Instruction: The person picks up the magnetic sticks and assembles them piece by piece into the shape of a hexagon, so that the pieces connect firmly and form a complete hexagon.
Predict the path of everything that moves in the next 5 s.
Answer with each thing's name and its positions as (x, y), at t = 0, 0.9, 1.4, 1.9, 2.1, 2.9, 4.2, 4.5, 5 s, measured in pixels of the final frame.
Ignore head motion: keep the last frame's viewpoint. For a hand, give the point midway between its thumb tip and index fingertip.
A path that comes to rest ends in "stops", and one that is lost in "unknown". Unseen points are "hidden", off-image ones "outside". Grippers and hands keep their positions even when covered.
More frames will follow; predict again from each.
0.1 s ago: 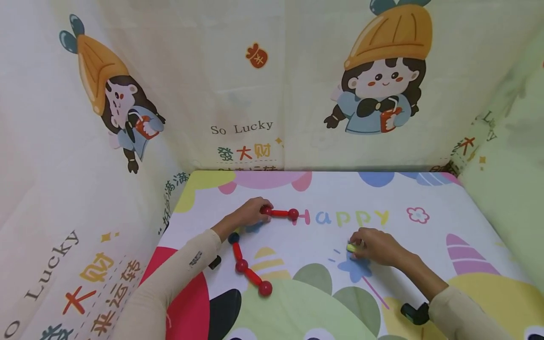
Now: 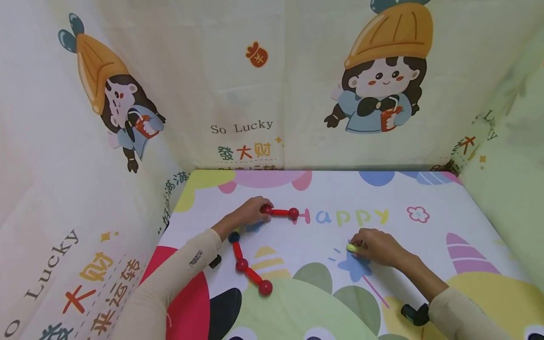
chain of magnetic sticks and balls: (237, 251) (238, 250) (241, 255) (241, 254) (242, 254) (241, 255) (245, 237) stops
light green magnetic stick: (353, 248) (316, 220) (308, 217) (306, 215) (307, 214) (305, 220) (306, 226) (306, 225) (311, 230)
left hand: (271, 215) (273, 215) (292, 215) (293, 214) (293, 215) (293, 215) (250, 221) (236, 230) (242, 235)
right hand: (353, 252) (315, 223) (309, 219) (308, 218) (308, 218) (308, 226) (295, 217) (293, 218) (300, 222)

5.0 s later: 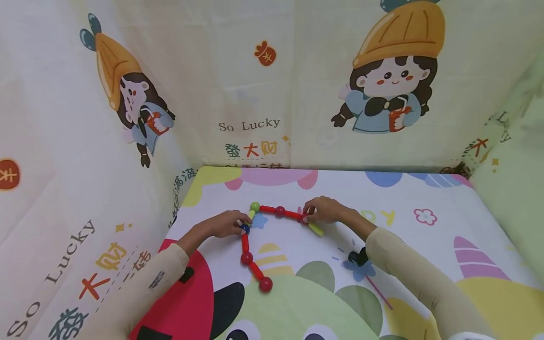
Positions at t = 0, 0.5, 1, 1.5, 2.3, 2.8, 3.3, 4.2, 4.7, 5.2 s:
chain of magnetic sticks and balls: (253, 231) (284, 228) (293, 229) stops
red magnetic ball: (305, 219) (332, 231) (338, 236) (336, 237) (335, 237) (322, 234) (311, 234) (311, 239) (311, 239) (316, 239)
light green magnetic stick: (315, 229) (337, 246) (343, 252) (340, 254) (336, 254) (316, 250) (303, 248) stops
left hand: (246, 231) (271, 220) (275, 218) (264, 237) (270, 250) (276, 245) (280, 241) (281, 213) (288, 208) (285, 210)
right hand: (304, 221) (331, 234) (339, 238) (335, 241) (334, 246) (320, 242) (309, 243) (311, 208) (305, 209) (311, 210)

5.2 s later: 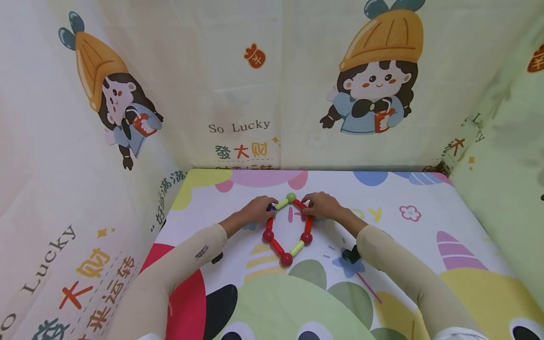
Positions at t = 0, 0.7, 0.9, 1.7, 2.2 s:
chain of magnetic sticks and balls: (288, 229) (291, 233) (291, 232) (293, 233) (302, 229)
red magnetic ball: (307, 238) (312, 239) (312, 239) (314, 240) (324, 234)
light green magnetic stick: (298, 248) (303, 250) (303, 250) (304, 250) (315, 244)
right hand: (302, 210) (309, 214) (313, 216) (317, 217) (325, 211)

